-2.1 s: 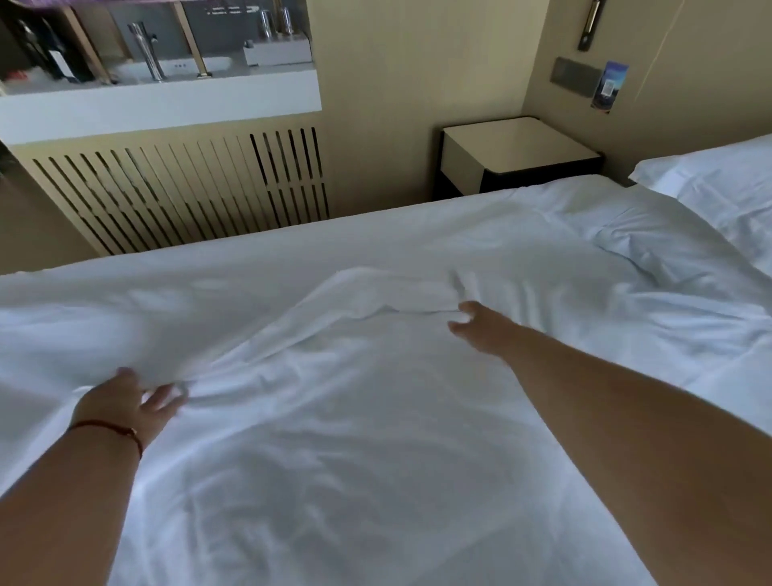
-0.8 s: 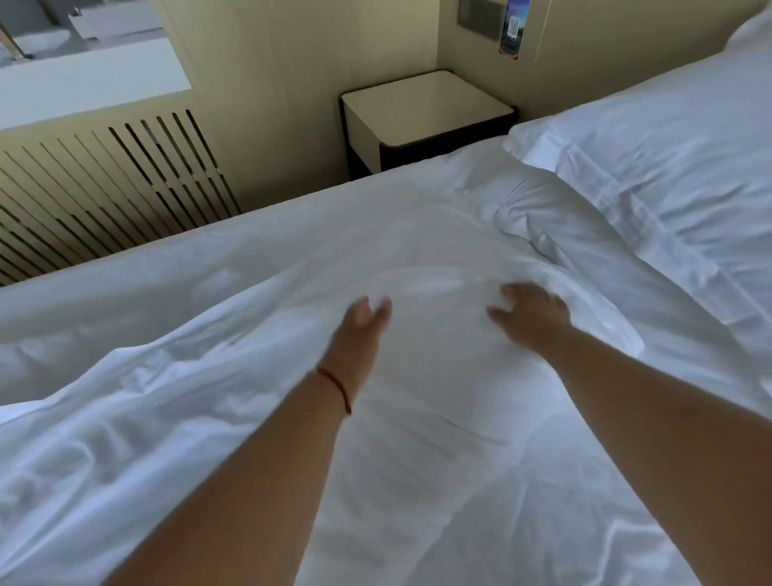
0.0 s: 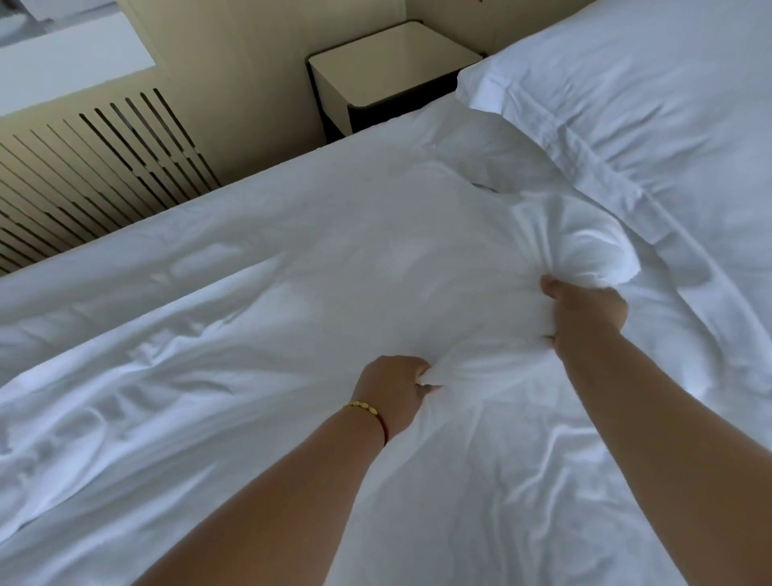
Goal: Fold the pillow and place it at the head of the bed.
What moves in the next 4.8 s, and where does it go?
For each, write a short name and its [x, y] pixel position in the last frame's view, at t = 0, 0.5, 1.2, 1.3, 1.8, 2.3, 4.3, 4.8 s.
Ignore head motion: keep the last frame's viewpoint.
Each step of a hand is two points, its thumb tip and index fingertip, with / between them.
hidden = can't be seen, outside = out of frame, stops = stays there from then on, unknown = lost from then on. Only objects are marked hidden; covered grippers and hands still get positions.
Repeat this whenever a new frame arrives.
white duvet: [277, 375] [303, 438] [266, 445] [263, 416] [257, 423] outside outside outside
left hand: [439, 374]/[427, 380] [502, 491]/[468, 443] [179, 441]/[147, 444] [158, 399]/[131, 400] [199, 400]/[182, 367] outside unknown
right hand: [534, 275]/[561, 282] [657, 414]/[760, 451] [353, 355]/[370, 338] [369, 319]/[383, 307] [378, 336]/[383, 311] [25, 583]/[79, 536] unknown

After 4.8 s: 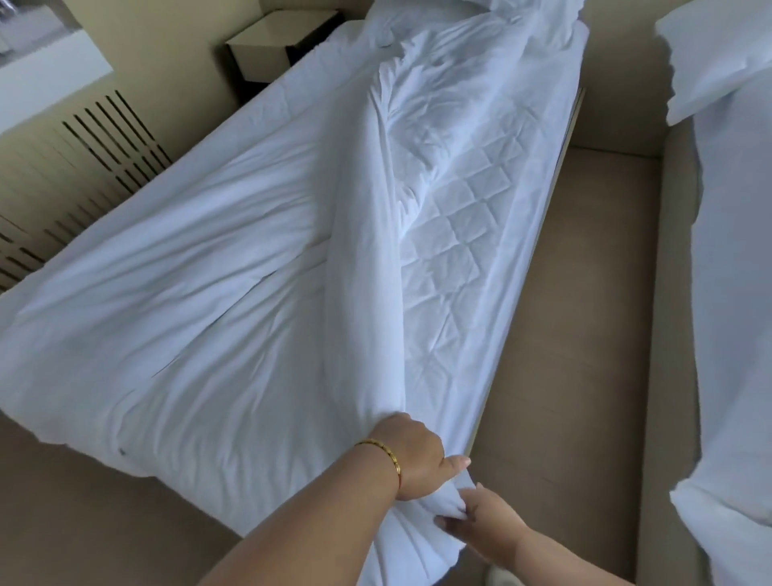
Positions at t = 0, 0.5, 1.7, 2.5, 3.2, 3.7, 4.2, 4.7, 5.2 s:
white duvet: [308, 266] [143, 329] [75, 328] outside [72, 217] [108, 240] [98, 259] [89, 281] outside
left hand: [466, 451]/[412, 473] [279, 478]/[246, 484] [205, 433]/[199, 422] outside/[25, 393] [105, 275]/[120, 298] [70, 267]/[75, 272] [61, 329]/[68, 327] [54, 325]/[68, 329] outside/[12, 297]
right hand: [434, 514]/[433, 516] outside outside [9, 328]/[59, 353] [20, 340]/[59, 326] outside/[20, 308] [140, 383]/[174, 393] [114, 431]/[130, 457] outside

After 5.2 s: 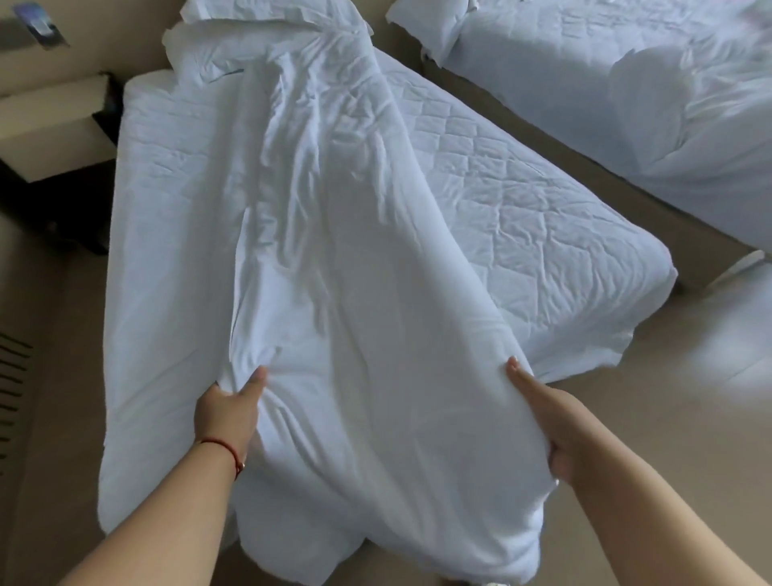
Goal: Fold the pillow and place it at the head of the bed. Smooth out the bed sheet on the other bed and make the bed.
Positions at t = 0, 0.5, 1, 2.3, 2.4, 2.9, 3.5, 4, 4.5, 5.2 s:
white duvet: [356, 290] [362, 288] [362, 290] [313, 243] [304, 225] [334, 225] [300, 185] stops
left hand: [260, 364]/[246, 380] [277, 389]/[264, 412] [267, 438]/[257, 457] [155, 149]/[138, 159] [121, 102]/[103, 116] [279, 225]/[264, 214] [603, 133]/[580, 140] [715, 88]/[685, 91] [693, 25]/[673, 34] [617, 29]/[596, 39]
right hand: [500, 363]/[488, 390] [509, 376]/[529, 380] [498, 439]/[503, 428] [359, 88]/[377, 91] [351, 42]/[379, 45] [347, 205]/[370, 222] [654, 103]/[670, 127] outside outside outside/[628, 5]

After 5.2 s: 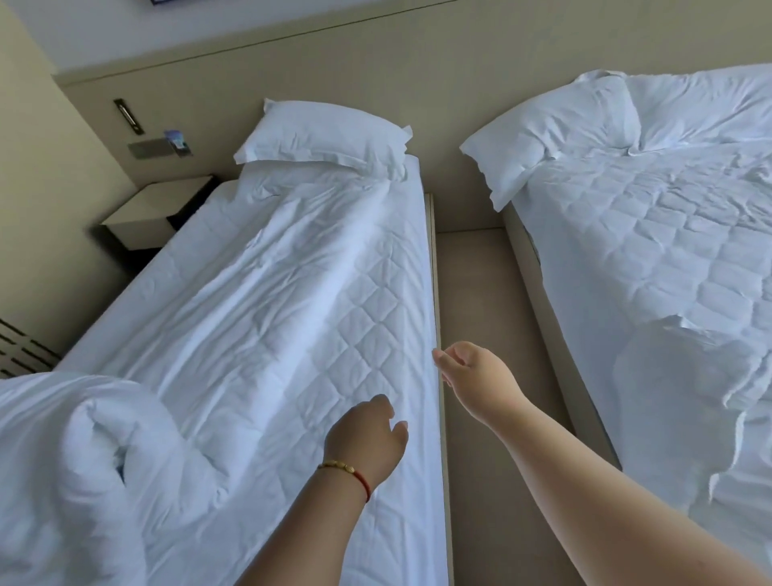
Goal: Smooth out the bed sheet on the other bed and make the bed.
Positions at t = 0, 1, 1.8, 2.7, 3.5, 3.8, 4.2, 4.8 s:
white duvet: [193, 362] [193, 362] [193, 362] [193, 362] [295, 309] [303, 294] [312, 229] [308, 262]
left hand: [403, 411]/[390, 400] [408, 270]/[395, 269] [379, 178]/[358, 176] [372, 200]/[341, 198] [351, 195]/[344, 195] [326, 169]/[312, 174] [341, 111]/[327, 114] [319, 119]/[317, 137]
right hand: [438, 347]/[448, 373] [453, 223]/[462, 241] [410, 137]/[418, 146] [339, 174]/[350, 177] [327, 181]/[330, 186] [326, 152]/[322, 154] [336, 85]/[330, 83] [328, 122]/[318, 127]

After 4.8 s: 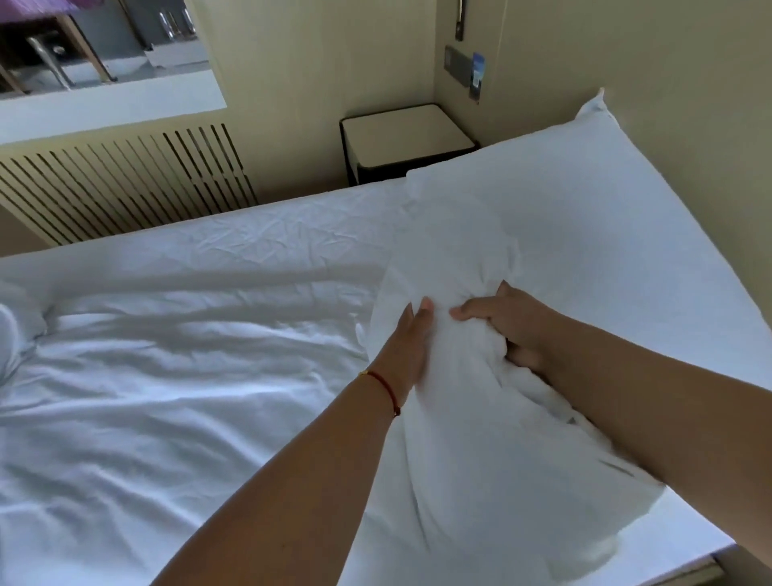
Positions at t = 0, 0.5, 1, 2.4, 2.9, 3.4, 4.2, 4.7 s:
white duvet: [289, 399] outside outside [209, 415] outside stops
left hand: [433, 289]/[438, 297] [15, 333]/[78, 345] [60, 404]/[58, 415] [352, 377]/[346, 352] [97, 503]/[95, 486] outside outside outside
right hand: [444, 315]/[440, 290] [44, 317]/[101, 253] [111, 386]/[129, 359] [427, 350]/[469, 339] [194, 432]/[225, 422] outside outside outside

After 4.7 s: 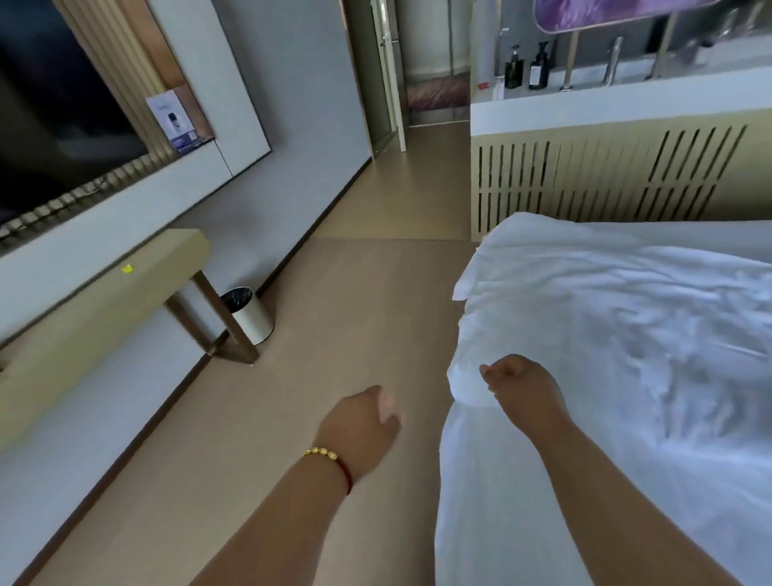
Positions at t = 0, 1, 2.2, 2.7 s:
white duvet: [645, 344] [645, 344] [665, 339] [637, 340]
left hand: [395, 406]/[389, 403] [471, 243]/[471, 234] [544, 242]/[540, 240] [540, 249]/[525, 252]
right hand: [486, 366]/[489, 383] [534, 309]/[534, 320] [548, 333]/[546, 372] [519, 351]/[507, 359]

